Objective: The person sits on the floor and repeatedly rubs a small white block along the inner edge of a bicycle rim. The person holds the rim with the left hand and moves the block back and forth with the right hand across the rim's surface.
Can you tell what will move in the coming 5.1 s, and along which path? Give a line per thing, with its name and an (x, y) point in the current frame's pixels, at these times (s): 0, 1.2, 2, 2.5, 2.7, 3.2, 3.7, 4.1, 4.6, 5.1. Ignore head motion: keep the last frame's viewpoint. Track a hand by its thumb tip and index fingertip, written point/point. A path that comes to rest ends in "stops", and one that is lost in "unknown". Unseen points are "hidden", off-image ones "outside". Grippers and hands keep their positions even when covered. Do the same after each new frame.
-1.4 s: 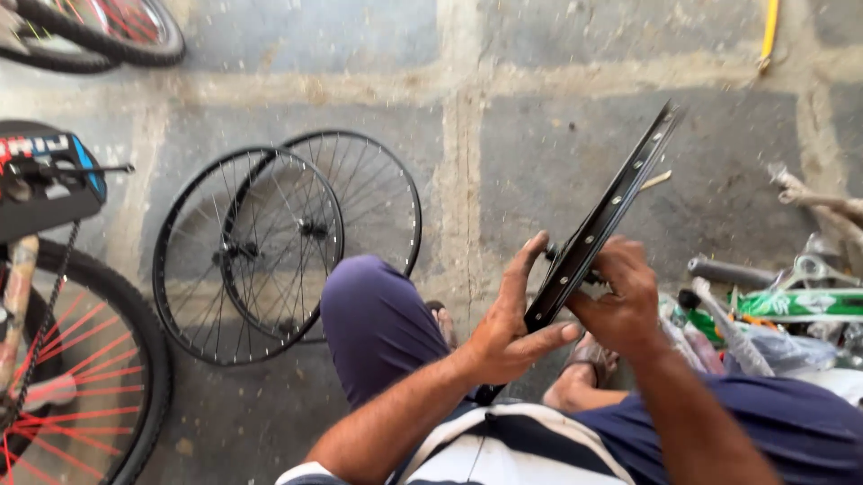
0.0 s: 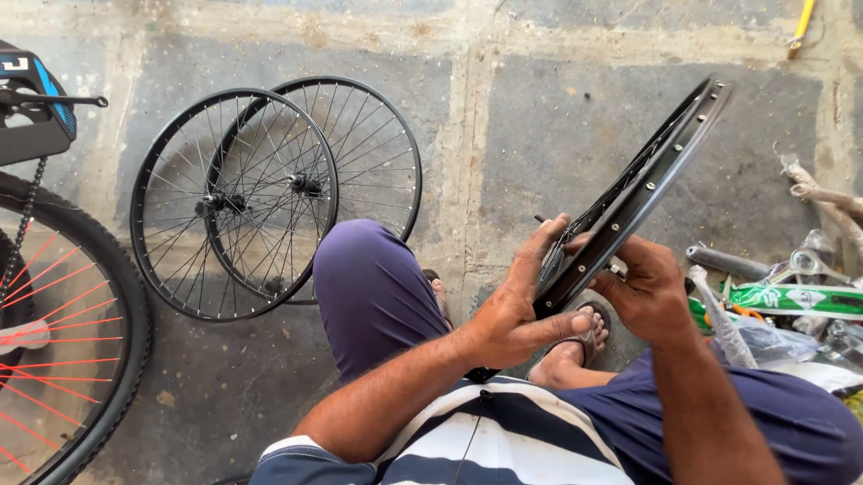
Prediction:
black spoked bicycle wheel rim: (618, 220) (630, 222) (631, 219) (623, 217) (621, 217) (595, 219) (616, 218) (600, 222) (614, 223) (622, 218)
small white block: (616, 268) (616, 282) (613, 283) (608, 270) (613, 275) hidden hidden hidden hidden (596, 281)
left hand: (579, 324)/(552, 223) (590, 330)/(568, 228) (585, 327)/(563, 226) (583, 323)/(558, 223) (583, 322)/(559, 224) (607, 250)/(616, 147) (572, 317)/(568, 230) (603, 288)/(586, 176) (555, 321)/(573, 239) (588, 328)/(581, 230)
right hand: (589, 270)/(580, 242) (587, 263)/(609, 254) (566, 261)/(609, 257) (601, 271)/(583, 238) (577, 281)/(580, 246) (596, 254)/(595, 235) (611, 263)/(597, 237) (590, 267)/(597, 244) (607, 262)/(609, 241) (571, 277)/(599, 260)

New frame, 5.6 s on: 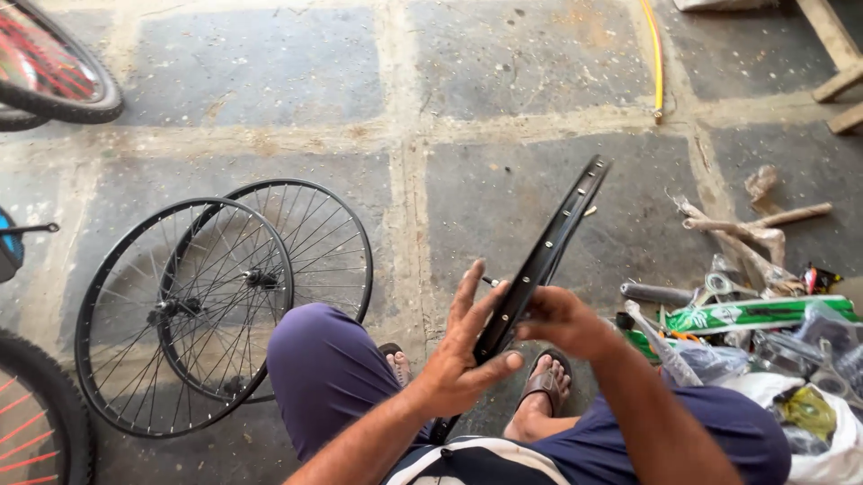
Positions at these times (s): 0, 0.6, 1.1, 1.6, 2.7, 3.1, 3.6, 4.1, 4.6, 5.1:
small white block: hidden hidden (553, 332) hidden hidden (558, 334) (559, 324) (544, 305) (547, 315) (549, 327)
left hand: (518, 362)/(502, 285) (536, 367)/(518, 289) (536, 368)/(520, 290) (538, 369)/(522, 290) (539, 372)/(522, 293) (541, 372)/(522, 297) (536, 371)/(515, 297) (526, 315)/(527, 229) (507, 380)/(500, 292) (505, 375)/(492, 287)
right hand: (520, 332)/(504, 303) (520, 310)/(527, 281) (540, 313)/(556, 297) (555, 315)/(539, 294) (542, 331)/(530, 301) (524, 325)/(543, 315) (533, 316)/(542, 295) (551, 312)/(547, 294) (548, 320)/(529, 293) (509, 313)/(539, 314)

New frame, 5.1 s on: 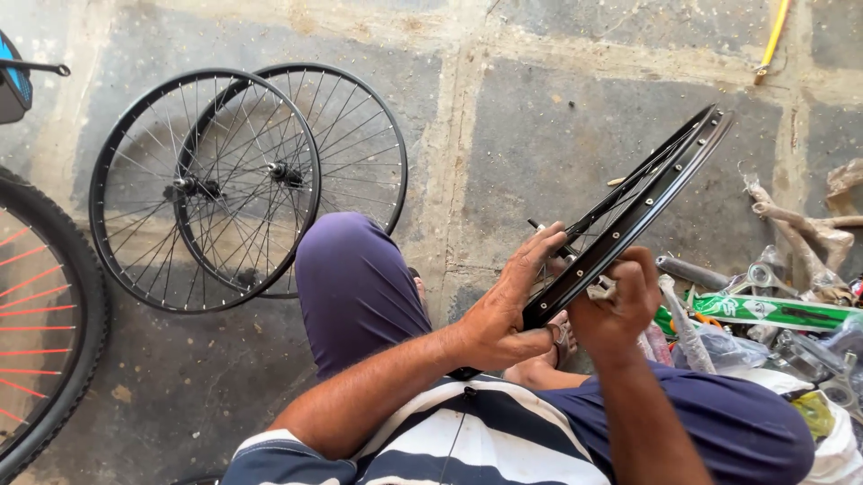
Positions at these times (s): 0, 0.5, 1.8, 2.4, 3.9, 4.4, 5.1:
black spoked bicycle wheel rim: (615, 226) (592, 230) (620, 245) (602, 241) (625, 237) stops
left hand: (545, 326)/(557, 232) (616, 283)/(610, 174) (536, 344)/(556, 262) (577, 319)/(581, 228) (590, 341)/(594, 254) (589, 336)/(590, 247) (586, 339)/(566, 235)
right hand: (559, 263)/(594, 271) (583, 252)/(572, 221) (597, 285)/(577, 257) (581, 282)/(581, 262) (581, 301)/(593, 263) (583, 286)/(591, 264) (571, 284)/(589, 266)

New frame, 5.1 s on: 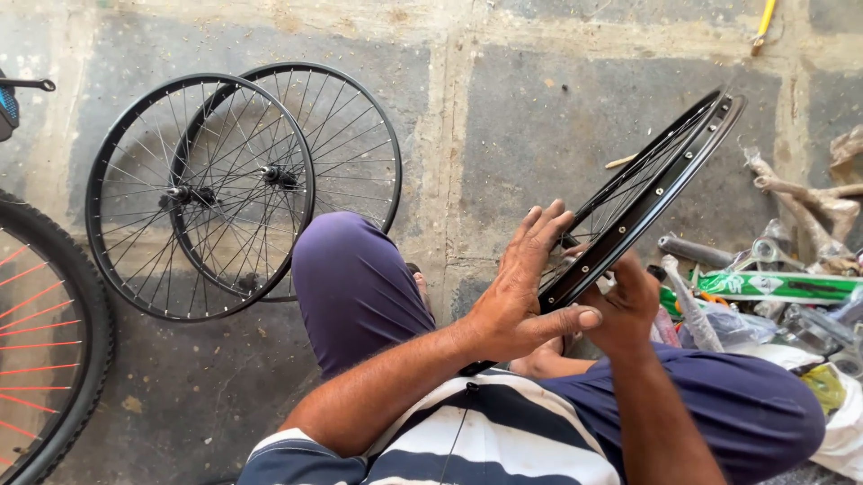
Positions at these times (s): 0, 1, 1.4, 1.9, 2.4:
black spoked bicycle wheel rim: (623, 216) (616, 214) (612, 218) (593, 215) (610, 212)
small white block: (605, 283) (594, 282) (597, 279) (603, 256) (601, 262)
left hand: (586, 324)/(562, 219) (584, 315)/(560, 215) (590, 312)/(569, 206) (547, 305)/(569, 217) (555, 309)/(563, 225)
right hand: (569, 269)/(587, 250) (585, 285)/(578, 242) (569, 264)/(593, 256) (600, 259)/(608, 240) (574, 255)/(584, 223)

